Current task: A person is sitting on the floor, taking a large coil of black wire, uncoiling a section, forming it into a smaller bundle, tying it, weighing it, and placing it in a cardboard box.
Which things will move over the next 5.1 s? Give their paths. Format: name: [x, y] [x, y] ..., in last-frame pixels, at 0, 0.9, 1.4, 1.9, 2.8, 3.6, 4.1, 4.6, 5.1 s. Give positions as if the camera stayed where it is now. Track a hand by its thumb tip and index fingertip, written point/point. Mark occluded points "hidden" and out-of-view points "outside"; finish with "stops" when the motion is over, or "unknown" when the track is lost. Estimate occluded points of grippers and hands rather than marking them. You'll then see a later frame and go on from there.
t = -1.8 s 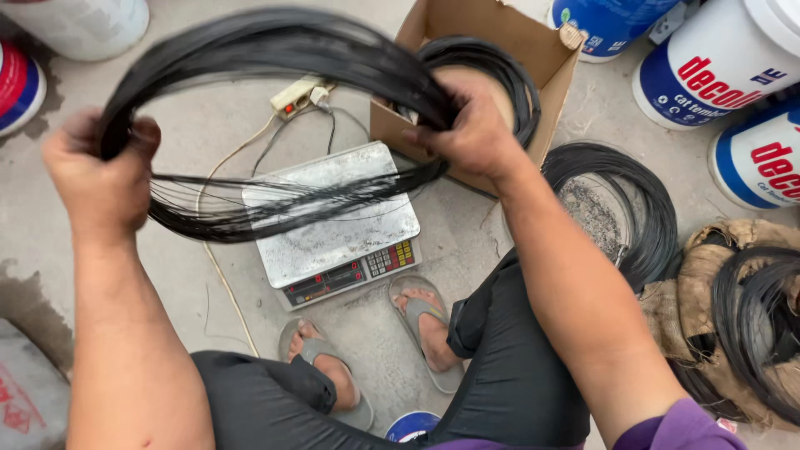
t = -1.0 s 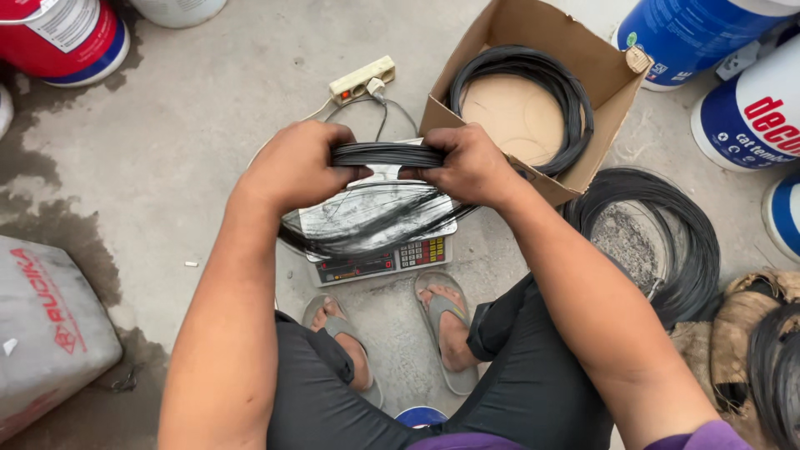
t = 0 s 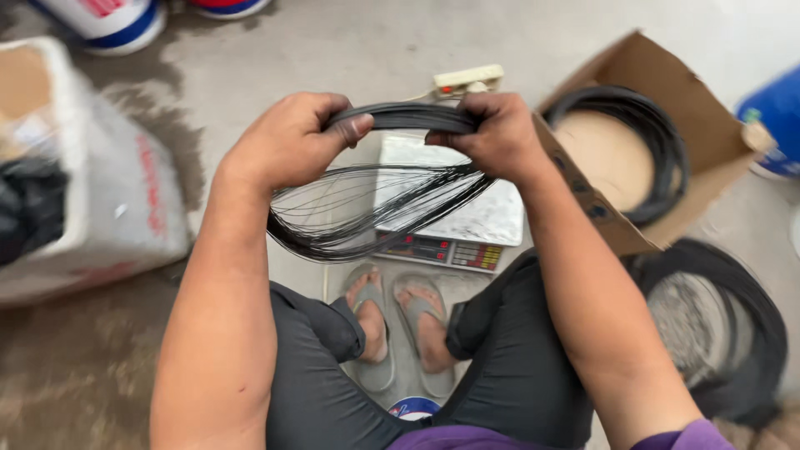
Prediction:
black wire coil: [381, 181] [256, 309] [217, 277] [205, 275] [220, 227] [517, 190] [544, 209] [519, 201] [522, 196]
short thin tie wire: hidden hidden hidden hidden [267, 101] [524, 103] [572, 134] [528, 162] [521, 161]
left hand: [368, 123]/[352, 145] [181, 245]/[202, 265] [182, 217]/[197, 240] [176, 220]/[191, 246] [234, 201]/[229, 219] [542, 62]/[519, 146] [581, 146]/[554, 170] [564, 132]/[549, 154] [554, 128]/[541, 150]
right hand: [431, 141]/[452, 133] [266, 252]/[281, 242] [306, 228]/[308, 218] [325, 213]/[326, 212] [326, 112]/[326, 112] [542, 200]/[538, 190] [520, 206]/[525, 188] [519, 177]/[513, 175] [514, 170]/[512, 176]

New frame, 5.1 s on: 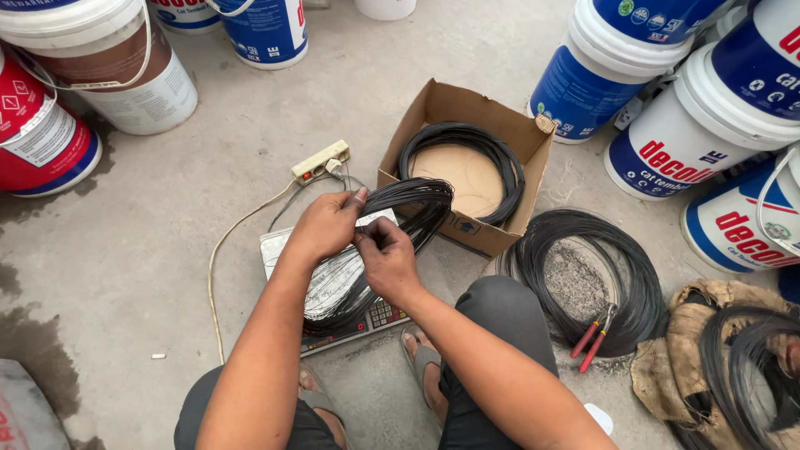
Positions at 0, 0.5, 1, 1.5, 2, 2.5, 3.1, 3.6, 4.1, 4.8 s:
black wire coil: [372, 252] [374, 253] [361, 251] [363, 249] [373, 260] [371, 261] [367, 265] [356, 260] [363, 259] [371, 260]
short thin tie wire: [358, 225] [352, 226] [360, 224] [355, 237] [366, 223] [368, 237] [362, 216] [348, 212] hidden hidden
left hand: [363, 193]/[369, 211] [350, 193]/[352, 222] [357, 191]/[332, 193] [364, 190]/[353, 182] [367, 220]/[360, 217] [361, 223]/[355, 225] [369, 228]/[365, 228] [348, 204]/[349, 224] [357, 241]/[355, 227] [370, 224]/[364, 210]
right hand: [359, 233]/[360, 239] [351, 233]/[340, 231] [375, 231]/[364, 226] [367, 241]/[357, 238] [371, 222]/[364, 235] [392, 257]/[389, 255] [365, 209]/[362, 207] [355, 225]/[362, 226] [359, 218]/[370, 222] [366, 210]/[375, 196]

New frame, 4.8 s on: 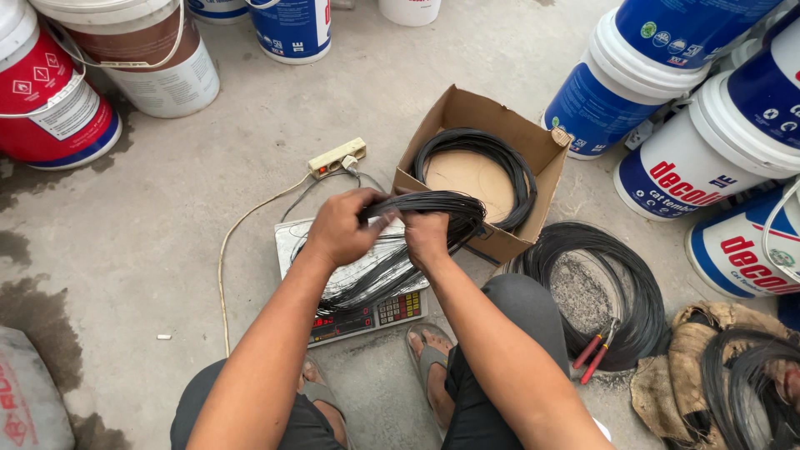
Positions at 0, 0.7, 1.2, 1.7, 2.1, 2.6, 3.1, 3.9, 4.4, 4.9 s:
black wire coil: [390, 252] [385, 254] [384, 254] [383, 257] [384, 256] [386, 251] [371, 241] [345, 201] [368, 224] [355, 231]
left hand: [395, 216]/[389, 202] [380, 210]/[377, 205] [382, 210]/[378, 206] [386, 213]/[378, 209] [378, 210]/[373, 204] [377, 204]/[370, 201] [343, 195]/[332, 193] [457, 275]/[440, 235] [415, 212]/[416, 237] [350, 137]/[352, 160]
right hand: [387, 204]/[398, 191] [383, 216]/[378, 194] [383, 214]/[383, 215] [412, 186]/[395, 190] [384, 212]/[378, 193] [381, 207]/[379, 203] [420, 220]/[446, 153] [371, 187]/[382, 171] [411, 169]/[372, 166] [357, 282]/[361, 272]

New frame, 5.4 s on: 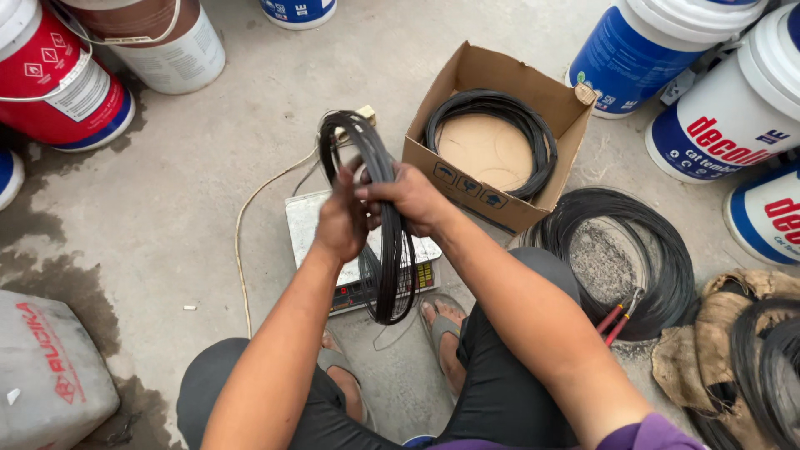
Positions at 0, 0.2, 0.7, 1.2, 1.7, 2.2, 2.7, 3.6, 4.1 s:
black wire coil: [372, 215] [379, 198] [388, 207] [356, 194] [352, 203] [349, 204] [357, 204] [371, 219] [374, 205]
left hand: [346, 164]/[370, 156] [418, 231]/[400, 200] [434, 197]/[434, 224] [354, 135]/[371, 164] [336, 139]/[372, 162] [364, 137]/[385, 160] [373, 148]/[389, 167] [348, 178]/[344, 168] [374, 233]/[342, 160]
right hand: [356, 191]/[361, 181] [361, 168]/[369, 161] [358, 157]/[364, 166] [402, 192]/[401, 182] [393, 187]/[388, 171] [420, 158]/[417, 151] [397, 183]/[401, 162] [404, 208]/[415, 196] [393, 188]/[413, 185]

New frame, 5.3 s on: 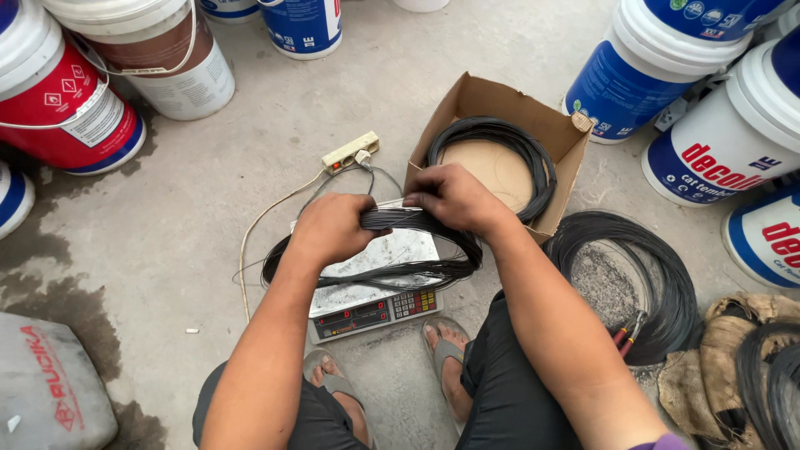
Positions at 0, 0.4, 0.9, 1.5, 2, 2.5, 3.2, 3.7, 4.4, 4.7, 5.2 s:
black wire coil: [375, 247] [379, 246] [364, 246] [363, 248] [361, 237] [371, 235] [386, 241] [418, 236] [613, 257] [643, 283] [667, 277]
left hand: [383, 234]/[373, 219] [373, 237]/[358, 226] [373, 226]/[358, 221] [335, 229]/[327, 221] [328, 218]/[314, 219] [350, 222]/[329, 227] [382, 221]/[384, 201] [424, 205]/[425, 176] [669, 258]/[672, 233] [687, 277]/[688, 258] [688, 246]/[694, 233]
right hand: [406, 202]/[405, 202] [436, 180]/[439, 176] [423, 226]/[430, 137] [409, 243]/[415, 205] [406, 206]/[422, 185] [400, 202]/[433, 177] [389, 227]/[406, 187] [419, 206]/[425, 172] [661, 254]/[680, 241] [678, 277]/[700, 265] [612, 346]/[626, 352]

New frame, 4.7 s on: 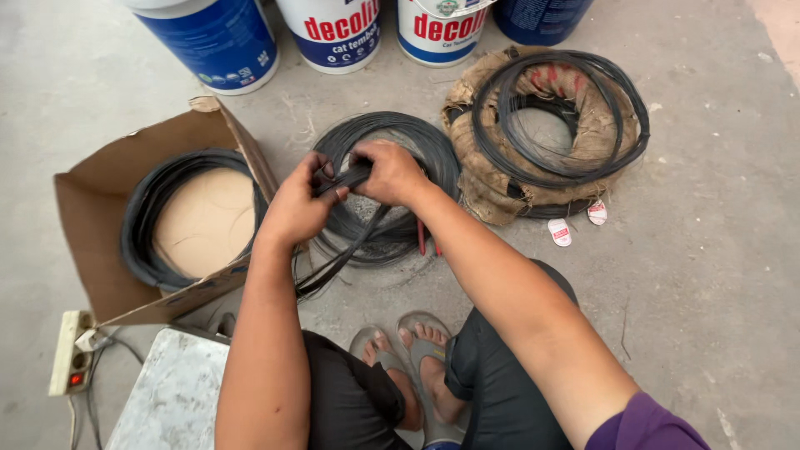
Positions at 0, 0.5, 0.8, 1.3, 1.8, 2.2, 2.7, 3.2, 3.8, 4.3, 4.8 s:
black wire coil: [335, 225] [342, 202] [341, 192] [337, 201] [331, 201] [325, 215] [317, 218] [314, 220] [314, 224] [310, 220] [315, 224]
red-handled wire cutters: [428, 238] [428, 238] [420, 222] [437, 227] [421, 158] [388, 133] [377, 145] [382, 144] [385, 153] [439, 191] [376, 225]
left hand: [348, 189]/[334, 174] [326, 162]/[318, 147] [331, 177]/[322, 155] [319, 187]/[310, 164] [325, 184]/[317, 160] [331, 184]/[323, 161] [320, 183]/[311, 164] [322, 185]/[315, 166] [330, 187]/[322, 169] [322, 187]/[310, 168] [340, 199]/[328, 173]
right hand: [352, 187]/[352, 162] [421, 228]/[434, 219] [405, 229]/[438, 217] [428, 241]/[443, 227] [421, 183]/[441, 165] [423, 162]/[419, 155] [422, 163]/[400, 154] [428, 156]/[414, 151] [425, 164]/[404, 149] [429, 196]/[429, 183] [335, 186]/[332, 117]

